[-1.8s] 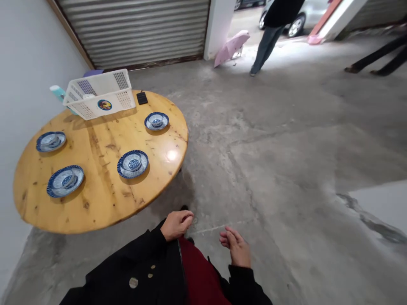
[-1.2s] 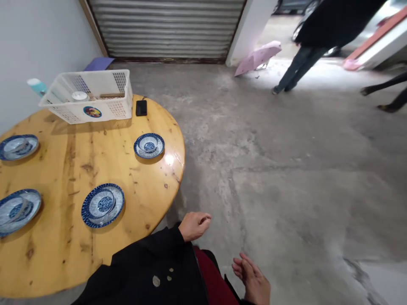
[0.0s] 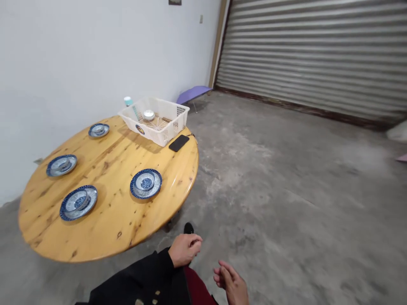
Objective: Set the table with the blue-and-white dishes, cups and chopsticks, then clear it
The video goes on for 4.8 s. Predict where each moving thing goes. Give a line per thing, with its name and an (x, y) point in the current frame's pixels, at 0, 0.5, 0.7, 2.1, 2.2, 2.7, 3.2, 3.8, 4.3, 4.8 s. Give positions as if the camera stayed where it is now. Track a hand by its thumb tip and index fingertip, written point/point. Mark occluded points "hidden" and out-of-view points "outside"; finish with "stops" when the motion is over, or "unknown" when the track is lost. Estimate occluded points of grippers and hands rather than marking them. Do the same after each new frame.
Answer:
small white dish: (149, 114) (149, 114) (149, 114) (150, 117) (150, 118) (150, 117) (148, 103) (187, 163) (189, 191) (162, 193)
left hand: (199, 243)/(204, 246) (200, 183)/(205, 185) (192, 175)/(196, 177) unknown

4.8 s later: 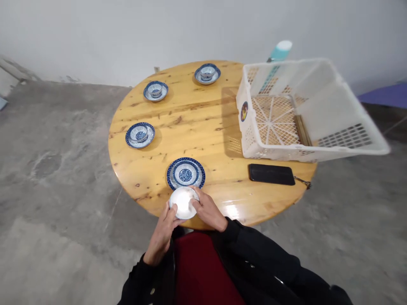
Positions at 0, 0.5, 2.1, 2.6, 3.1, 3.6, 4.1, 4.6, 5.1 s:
small white dish: (184, 202) (169, 161) (188, 114) (190, 118) (205, 143) (226, 178) (225, 181) stops
left hand: (177, 203)/(178, 198) (164, 160)/(173, 160) (184, 118)/(184, 120) unknown
right hand: (192, 202)/(185, 190) (179, 166)/(182, 159) unknown

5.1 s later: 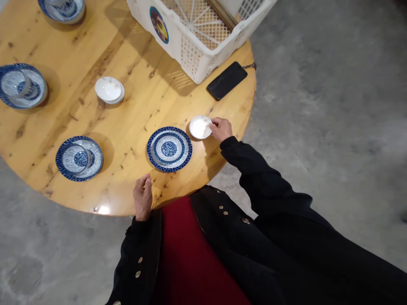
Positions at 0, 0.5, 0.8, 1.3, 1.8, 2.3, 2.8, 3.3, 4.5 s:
left hand: (149, 179)/(151, 176) (148, 180)/(150, 177) (145, 183)/(148, 179) (143, 185)/(147, 180) unknown
right hand: (211, 126)/(207, 125) (208, 123)/(207, 125) (223, 135)/(220, 139) (211, 178)/(210, 176) (204, 131)/(205, 130) stops

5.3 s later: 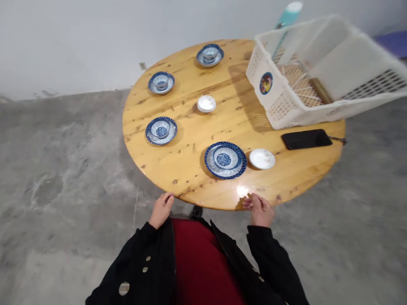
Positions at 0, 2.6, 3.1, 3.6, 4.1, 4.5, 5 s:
small white dish: (206, 103) hidden (189, 141) (184, 148) stops
left hand: (173, 198)/(175, 196) (131, 126)/(136, 131) (138, 124)/(142, 128) stops

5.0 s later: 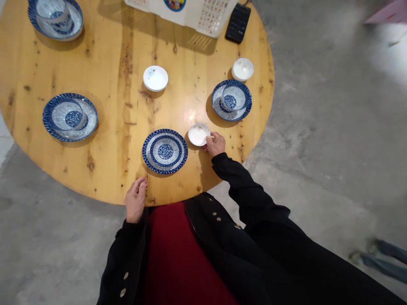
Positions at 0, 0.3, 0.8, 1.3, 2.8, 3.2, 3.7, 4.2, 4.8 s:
small white dish: (199, 135) (199, 134) (199, 135) (197, 145) stops
small white dish: (155, 78) (155, 78) (155, 78) (155, 78) (147, 82) (126, 120) (120, 145) stops
left hand: (144, 182)/(146, 179) (145, 182)/(146, 179) (145, 182)/(147, 179) (144, 183)/(146, 181) (132, 189)/(136, 185) stops
right hand: (207, 138)/(204, 135) (207, 138)/(204, 136) (207, 137)/(204, 135) (209, 118)/(206, 119) (152, 81)/(153, 84) (135, 118)/(135, 119) (128, 141)/(126, 141) stops

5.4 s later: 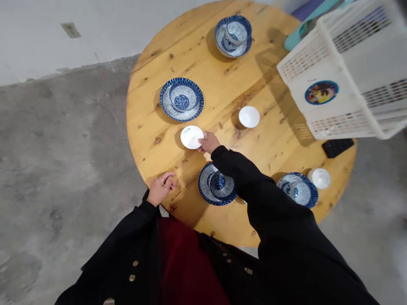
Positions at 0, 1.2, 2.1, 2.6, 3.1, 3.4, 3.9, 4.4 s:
small white dish: (249, 117) (254, 111) (194, 203) (97, 202) (76, 170) (94, 117) (124, 55) (185, 16)
left hand: (172, 178)/(175, 176) (181, 157)/(178, 155) (182, 198)/(182, 194) (93, 199)/(104, 195) (71, 169)/(88, 165) (86, 118)/(99, 122) (121, 64)/(121, 77) (179, 38)/(180, 46)
right hand: (199, 140)/(197, 139) (245, 118)/(243, 119) (197, 200)/(199, 203) (124, 198)/(122, 199) (107, 173)/(104, 175) (113, 132)/(111, 134) (138, 85)/(135, 88) (147, 60)/(151, 72)

